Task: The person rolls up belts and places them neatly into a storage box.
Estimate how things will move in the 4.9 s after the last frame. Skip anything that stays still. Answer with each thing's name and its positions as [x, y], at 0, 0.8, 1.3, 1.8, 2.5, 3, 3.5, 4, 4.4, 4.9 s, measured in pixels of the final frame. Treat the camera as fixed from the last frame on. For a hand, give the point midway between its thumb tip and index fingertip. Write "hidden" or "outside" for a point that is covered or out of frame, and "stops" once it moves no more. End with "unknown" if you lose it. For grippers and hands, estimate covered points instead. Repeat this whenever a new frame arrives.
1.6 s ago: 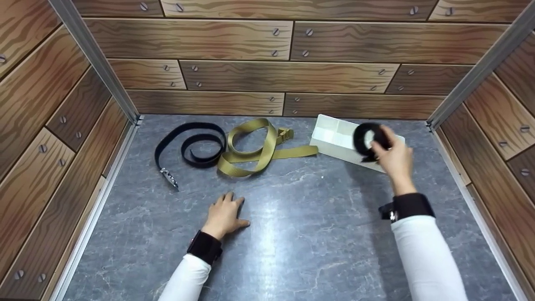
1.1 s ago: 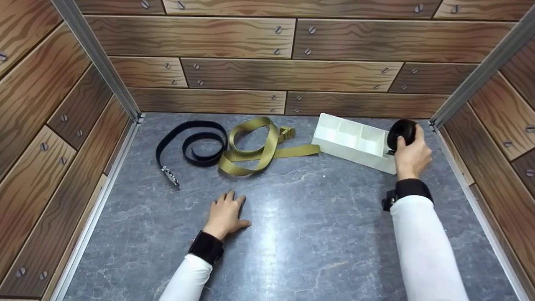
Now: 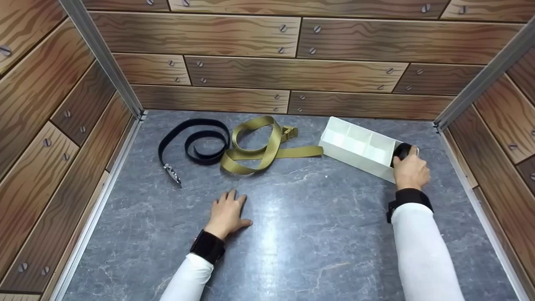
olive canvas belt: [261, 149] [261, 149] [267, 156] [276, 173] [286, 180] [293, 192] [294, 195] [292, 200] [297, 205] [298, 209]
left hand: [257, 212] [251, 185] [257, 190] [276, 221] [249, 219] [249, 224] [255, 227] [260, 228] [259, 229] [254, 228]
right hand: [408, 155] [372, 154] [307, 187] [297, 216] [319, 206] [320, 193] [305, 184] [302, 178] [346, 175] [340, 185]

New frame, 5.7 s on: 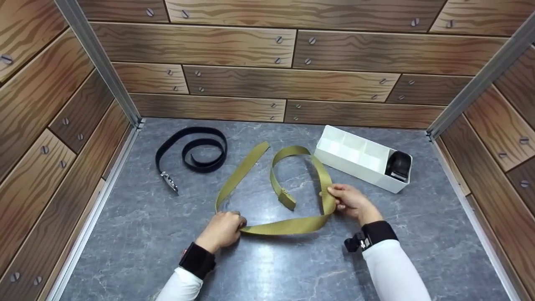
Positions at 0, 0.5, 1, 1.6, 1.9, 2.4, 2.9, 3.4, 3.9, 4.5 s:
olive canvas belt: [293, 222] [291, 223] [293, 223] [293, 219] [293, 217] [289, 211] [289, 215] [291, 214] [295, 221] [309, 217]
left hand: [250, 229] [263, 226] [258, 227] [251, 232] [252, 227] [251, 219] [251, 219] [267, 215] [262, 225] [239, 218]
right hand: [332, 192] [333, 188] [339, 191] [347, 194] [350, 183] [318, 210] [325, 219] [335, 221] [341, 224] [361, 220]

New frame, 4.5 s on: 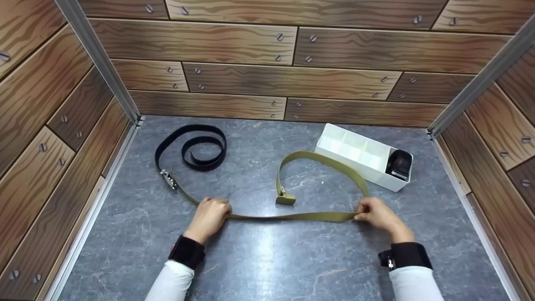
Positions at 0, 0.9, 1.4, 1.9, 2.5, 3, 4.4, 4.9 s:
olive canvas belt: [309, 216] [323, 209] [324, 209] [319, 205] [322, 197] stops
left hand: [239, 217] [250, 217] [209, 201] [246, 207] [253, 226] [255, 221] [261, 217] [262, 214]
right hand: [361, 219] [301, 235] [302, 232] [284, 237] [298, 215] [291, 214] [269, 226] [274, 227]

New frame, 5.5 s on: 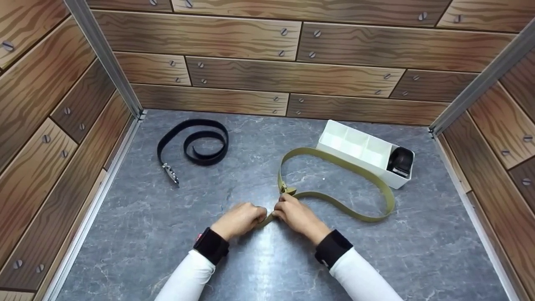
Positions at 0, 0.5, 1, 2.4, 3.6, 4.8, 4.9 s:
right hand: [281, 216] [281, 215] [276, 218] [271, 225] [275, 224] stops

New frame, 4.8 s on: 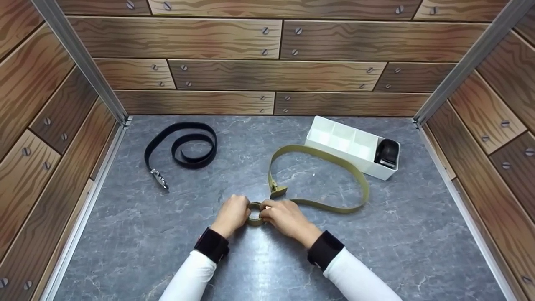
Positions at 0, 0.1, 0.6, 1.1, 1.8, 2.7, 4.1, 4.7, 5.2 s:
olive canvas belt: [308, 187] [307, 187] [305, 187] [303, 187] [301, 187] [299, 188] [294, 186] [292, 186] [289, 186]

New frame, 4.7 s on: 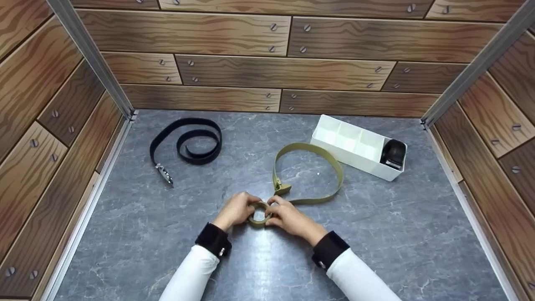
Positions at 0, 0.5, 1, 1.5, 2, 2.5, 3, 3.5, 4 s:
olive canvas belt: [296, 185] [293, 184] [292, 185] [287, 184] [286, 185] [285, 185] [285, 185] [283, 185] [281, 188]

